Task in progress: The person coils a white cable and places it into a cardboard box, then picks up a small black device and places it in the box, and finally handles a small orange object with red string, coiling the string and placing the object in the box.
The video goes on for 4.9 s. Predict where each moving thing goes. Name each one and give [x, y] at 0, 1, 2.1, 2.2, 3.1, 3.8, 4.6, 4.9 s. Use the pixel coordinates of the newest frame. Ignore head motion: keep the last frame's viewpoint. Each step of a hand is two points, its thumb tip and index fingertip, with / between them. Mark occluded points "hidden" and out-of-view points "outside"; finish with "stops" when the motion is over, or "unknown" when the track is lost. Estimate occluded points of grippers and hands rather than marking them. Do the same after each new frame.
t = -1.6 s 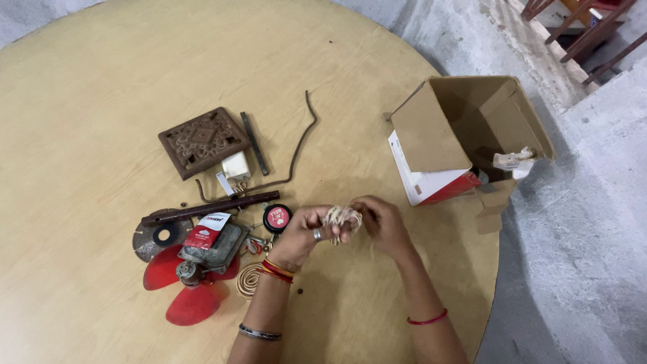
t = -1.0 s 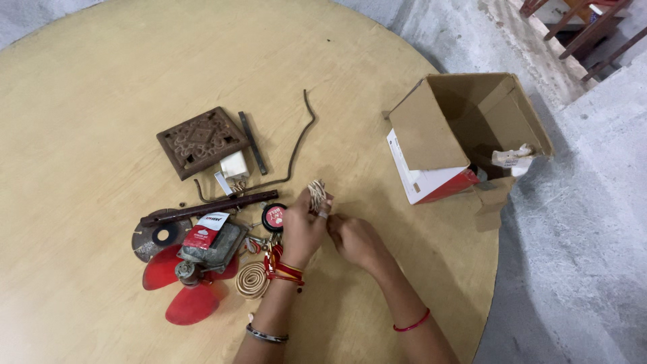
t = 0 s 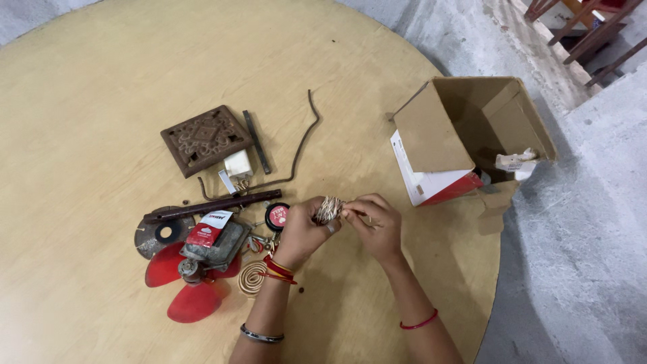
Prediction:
coiled white cable: [329, 209] [343, 215] [335, 212] [340, 218] [341, 209] [345, 211] [350, 210] [344, 215]
left hand: [339, 222]/[337, 212] [339, 229]/[346, 224] [338, 223]/[344, 217] [341, 229]/[347, 225] [338, 217]/[338, 208] [340, 220]/[337, 194] stops
right hand: [344, 211]/[346, 202] [355, 210]/[357, 211] [349, 217]/[352, 196] [350, 227]/[346, 192] [345, 213]/[340, 198] [349, 212]/[347, 204] [352, 208]/[352, 200] [358, 209]/[350, 204]

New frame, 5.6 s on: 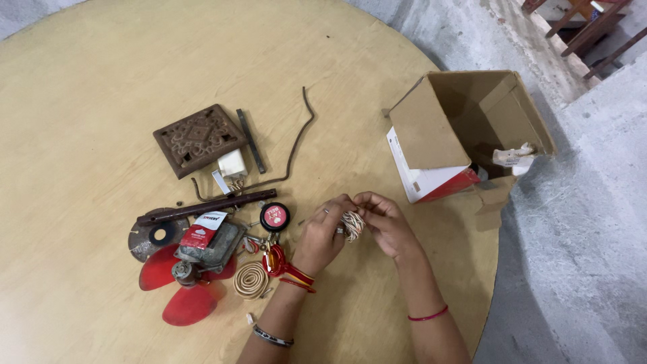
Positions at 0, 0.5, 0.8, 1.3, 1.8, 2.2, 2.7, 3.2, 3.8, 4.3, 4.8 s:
coiled white cable: [351, 225] [353, 231] [355, 225] [337, 213] [330, 211] [329, 206] [329, 206] [344, 216] [349, 221] [345, 212] [350, 213]
left hand: [335, 225]/[350, 205] [340, 228]/[356, 212] [343, 228]/[354, 202] [332, 217]/[334, 191] [330, 215]/[331, 195] [334, 210]/[330, 192] [337, 206]/[334, 188] [345, 216]/[346, 197] [349, 223]/[350, 205] [345, 213]/[341, 198] [345, 214]/[344, 198]
right hand: [361, 211]/[358, 202] [369, 197]/[362, 195] [373, 194]/[372, 187] [343, 213]/[342, 208] [344, 218]/[337, 205] [345, 212]/[342, 201] [340, 219]/[345, 210] [348, 215]/[349, 201] [353, 225]/[350, 216] [350, 211]/[357, 200] [354, 211]/[350, 197]

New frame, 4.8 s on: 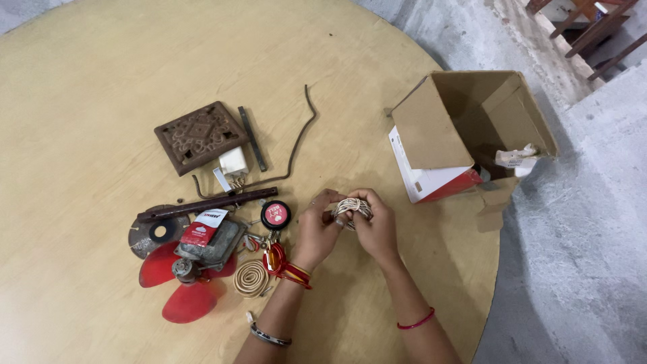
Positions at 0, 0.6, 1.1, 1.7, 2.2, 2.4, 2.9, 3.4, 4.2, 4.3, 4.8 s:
coiled white cable: [351, 212] [346, 213] [343, 217] [344, 218] [337, 216] [338, 215] [340, 213] [345, 219] [355, 224] stops
left hand: [346, 214]/[345, 198] [343, 214]/[344, 194] [349, 215]/[343, 198] [338, 215]/[346, 195] [332, 212]/[337, 197] [332, 211]/[337, 195] [332, 214]/[339, 196] [338, 217]/[346, 200] [354, 220]/[357, 209] [356, 221]/[358, 210] [348, 223]/[356, 210]
right hand: [355, 211]/[351, 196] [357, 203]/[353, 193] [353, 206]/[349, 197] [351, 206]/[352, 200] [352, 211]/[344, 204] [350, 211]/[344, 203] [364, 203]/[363, 185] [354, 206]/[354, 201] [363, 200]/[370, 202] stops

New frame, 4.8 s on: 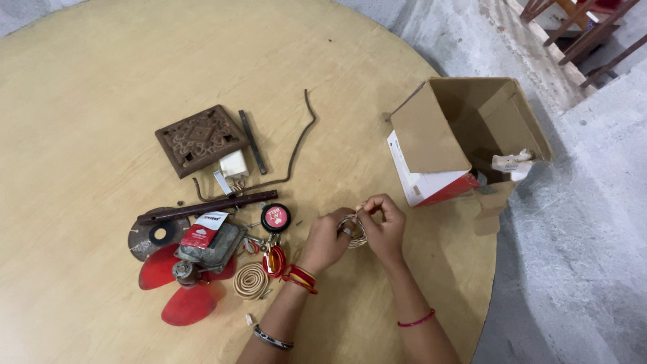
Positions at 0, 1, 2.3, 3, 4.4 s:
coiled white cable: [354, 231] [344, 228] stops
left hand: [348, 226]/[356, 213] [337, 217]/[343, 208] [337, 221]/[338, 195] [333, 220]/[337, 197] [344, 225]/[339, 206]
right hand: [360, 207]/[367, 209] [349, 216]/[348, 212] [347, 225]/[343, 211] [345, 229]/[346, 215] [346, 220]/[348, 208]

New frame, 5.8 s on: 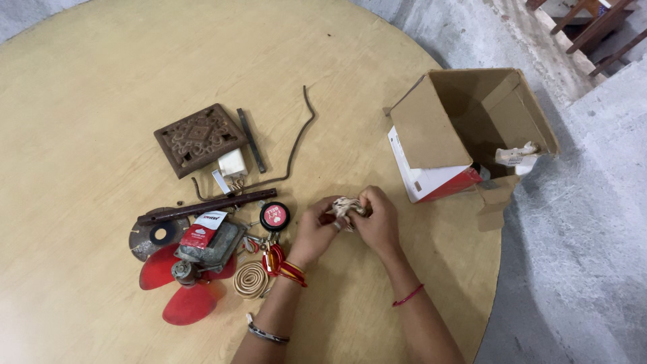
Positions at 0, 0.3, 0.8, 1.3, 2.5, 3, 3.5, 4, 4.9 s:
coiled white cable: [346, 210] [337, 205] [339, 208] [336, 216] [341, 221] [347, 227] [342, 220] [338, 211] [350, 212]
left hand: [347, 219]/[347, 198] [334, 211]/[331, 191] [335, 215]/[334, 191] [345, 211]/[343, 198] [344, 212]/[347, 206] [350, 219]/[352, 216] [342, 208]/[341, 205] [340, 202]/[342, 200] [350, 209]/[350, 199]
right hand: [351, 209]/[366, 204] [355, 200]/[351, 196] [353, 209]/[352, 194] [352, 216]/[350, 205] [354, 204]/[350, 205] [369, 202]/[368, 204] [367, 206]/[366, 208] [349, 213]/[349, 206] [355, 210]/[363, 199]

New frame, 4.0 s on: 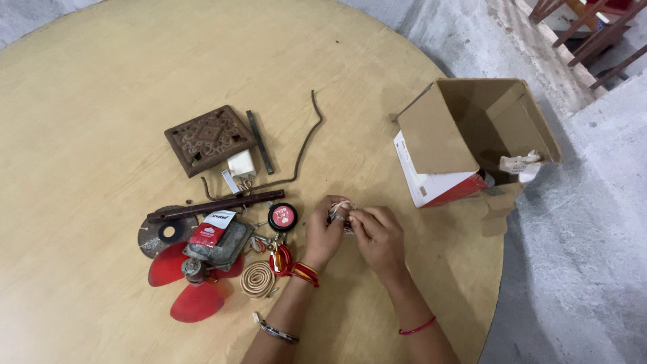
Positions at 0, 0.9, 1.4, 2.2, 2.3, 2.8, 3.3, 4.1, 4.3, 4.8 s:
coiled white cable: [343, 214] [354, 215] [357, 222] [354, 222] [354, 222] [353, 210] [350, 207] [467, 191] [502, 186] [509, 166]
left hand: [345, 206]/[346, 203] [355, 212]/[355, 203] [355, 225]/[361, 209] [351, 215]/[354, 204] [349, 216]/[349, 208] [352, 219]/[353, 210] [346, 212]/[341, 201] [469, 212]/[460, 174] [499, 225]/[494, 173] [511, 246]/[509, 180]
right hand: [354, 216]/[354, 210] [360, 214]/[367, 202] [360, 219]/[373, 210] [363, 215]/[361, 207] [362, 216]/[361, 208] [364, 203]/[364, 196] [364, 205]/[369, 199] [464, 197]/[481, 196] [503, 206]/[505, 196] [493, 182]/[500, 173]

